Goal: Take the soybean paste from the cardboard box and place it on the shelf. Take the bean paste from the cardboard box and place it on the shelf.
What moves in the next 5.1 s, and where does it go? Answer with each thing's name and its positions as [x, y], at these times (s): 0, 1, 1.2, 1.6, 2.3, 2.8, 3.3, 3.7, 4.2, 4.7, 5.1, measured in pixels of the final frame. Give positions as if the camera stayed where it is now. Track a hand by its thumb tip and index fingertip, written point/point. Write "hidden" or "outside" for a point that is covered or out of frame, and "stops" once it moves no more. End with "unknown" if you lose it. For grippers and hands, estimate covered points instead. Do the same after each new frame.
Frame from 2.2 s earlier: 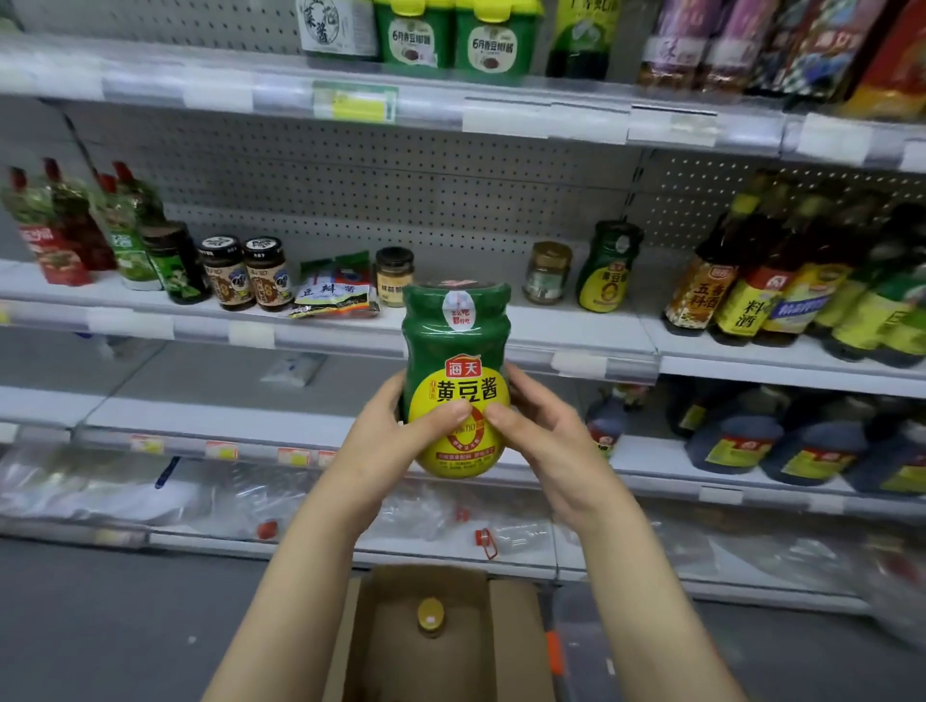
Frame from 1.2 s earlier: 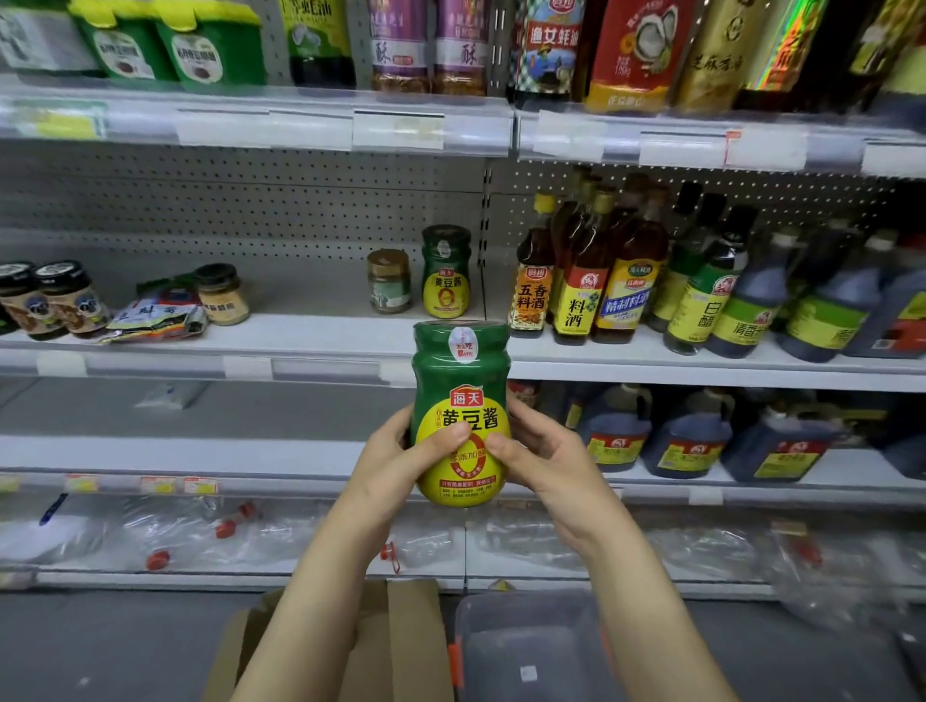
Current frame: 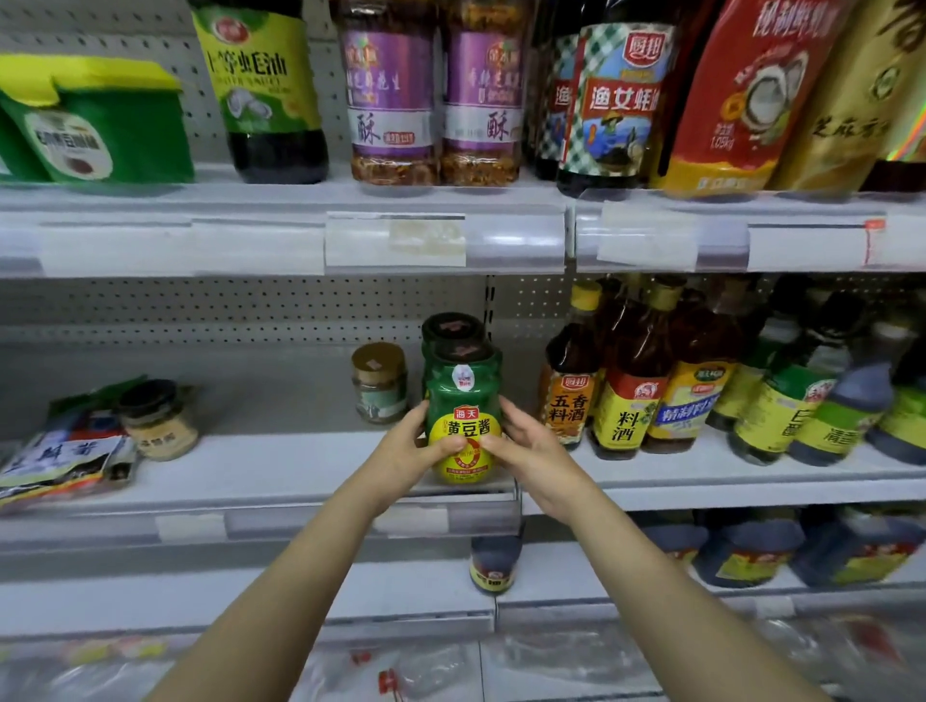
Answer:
left hand: [468, 436]/[457, 401] [463, 452]/[448, 410] [463, 451]/[445, 413] [426, 441]/[391, 409] outside/[286, 641] outside outside outside outside outside outside
right hand: [474, 443]/[481, 397] [470, 453]/[483, 405] [468, 452]/[483, 404] [486, 442]/[509, 409] [412, 652]/[387, 619] outside outside outside outside outside outside

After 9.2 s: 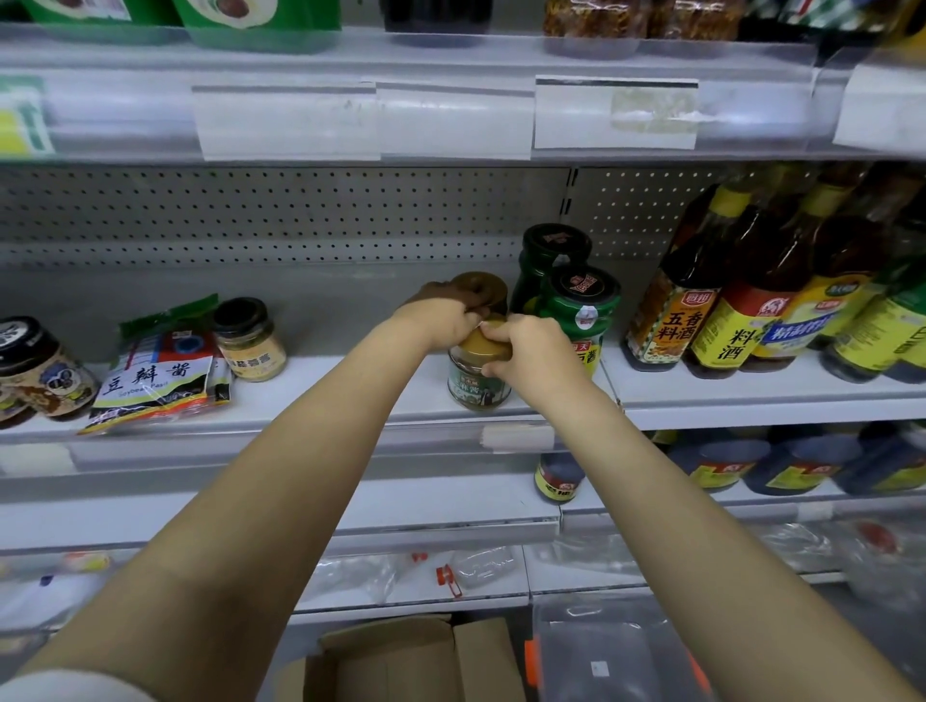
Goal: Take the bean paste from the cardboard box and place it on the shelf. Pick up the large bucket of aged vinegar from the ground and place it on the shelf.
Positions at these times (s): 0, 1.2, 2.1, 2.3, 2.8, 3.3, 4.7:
left hand: [482, 307]/[488, 296] [415, 474]/[428, 419] [388, 472]/[404, 424] [431, 527]/[473, 477] outside outside outside
right hand: [483, 368]/[479, 321] [566, 470]/[541, 419] [557, 497]/[553, 450] [643, 601]/[634, 527] outside unknown

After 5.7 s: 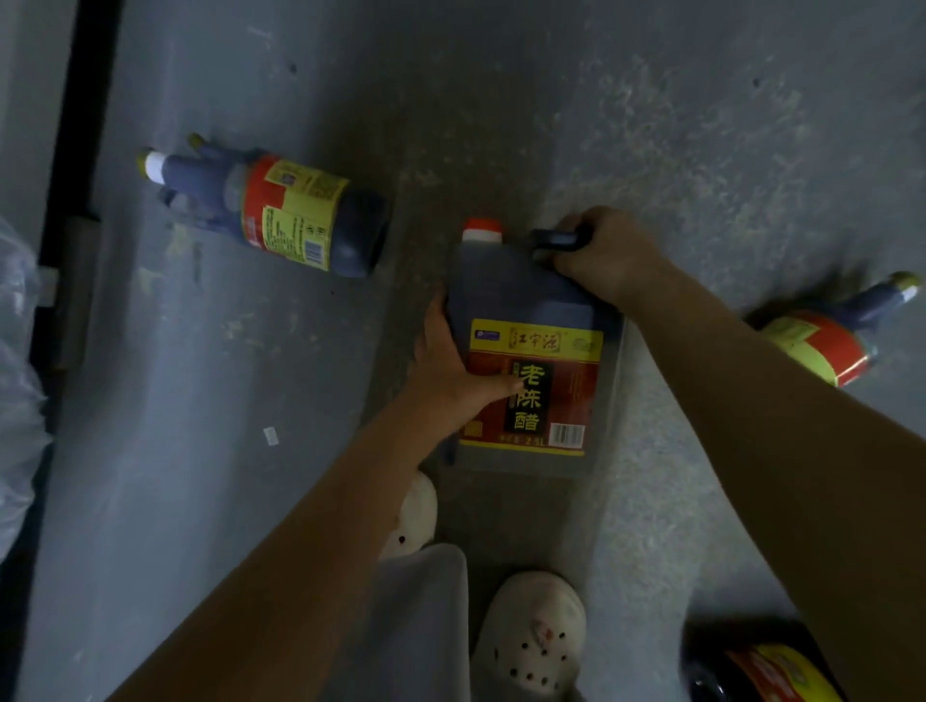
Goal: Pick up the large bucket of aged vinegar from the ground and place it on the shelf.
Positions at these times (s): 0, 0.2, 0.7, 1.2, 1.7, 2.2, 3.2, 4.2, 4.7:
large aged vinegar jug with red cap: [531, 355] [530, 375] [572, 506] hidden hidden hidden hidden hidden hidden
left hand: [538, 380]/[452, 287] [506, 351]/[464, 305] [515, 605]/[418, 388] unknown
right hand: [536, 259]/[561, 251] [556, 272]/[579, 259] [672, 322]/[672, 286] unknown

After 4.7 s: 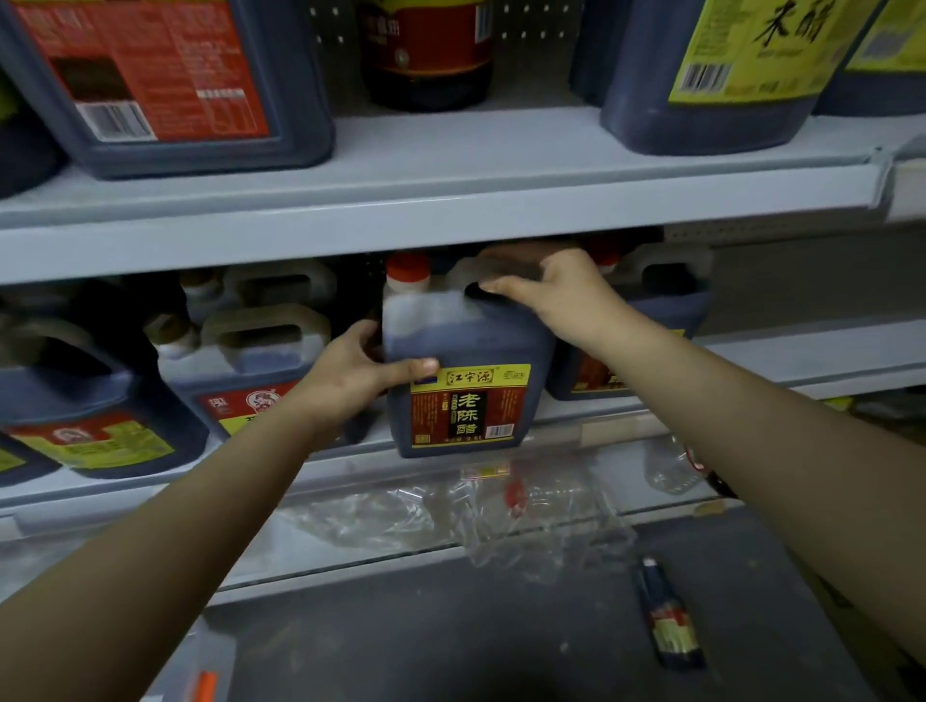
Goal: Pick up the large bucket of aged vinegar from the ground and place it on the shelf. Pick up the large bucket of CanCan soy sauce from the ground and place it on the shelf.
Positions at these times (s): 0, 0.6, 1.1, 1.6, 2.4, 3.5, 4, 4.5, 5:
large aged vinegar jug with red cap: [466, 359] [462, 356] [461, 345] [462, 337] [477, 329] [464, 356] stops
left hand: [434, 365]/[412, 331] [439, 360]/[426, 341] [435, 357]/[411, 338] [437, 421]/[407, 344] [436, 407]/[409, 337] [215, 418]/[339, 365] outside/[732, 594] unknown
right hand: [489, 285]/[486, 275] [476, 292]/[486, 252] [480, 364]/[519, 308] [486, 364]/[514, 308] [495, 369]/[533, 309] outside/[840, 437] unknown

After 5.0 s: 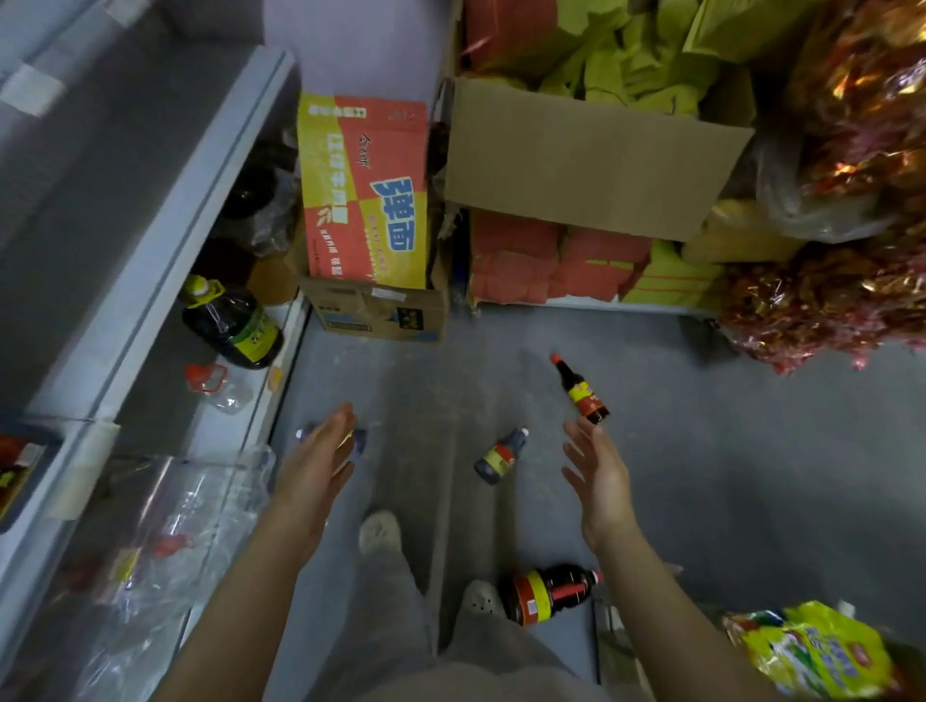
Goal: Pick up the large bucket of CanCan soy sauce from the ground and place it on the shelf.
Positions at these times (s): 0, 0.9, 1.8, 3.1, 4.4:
soy sauce bottle with spout and red-yellow label: [501, 457] [495, 432] [449, 432] hidden hidden
left hand: [347, 414]/[363, 412] [491, 443]/[481, 429] [456, 454]/[445, 440] unknown
right hand: [591, 431]/[574, 421] [511, 437]/[520, 445] [446, 426]/[461, 428] unknown

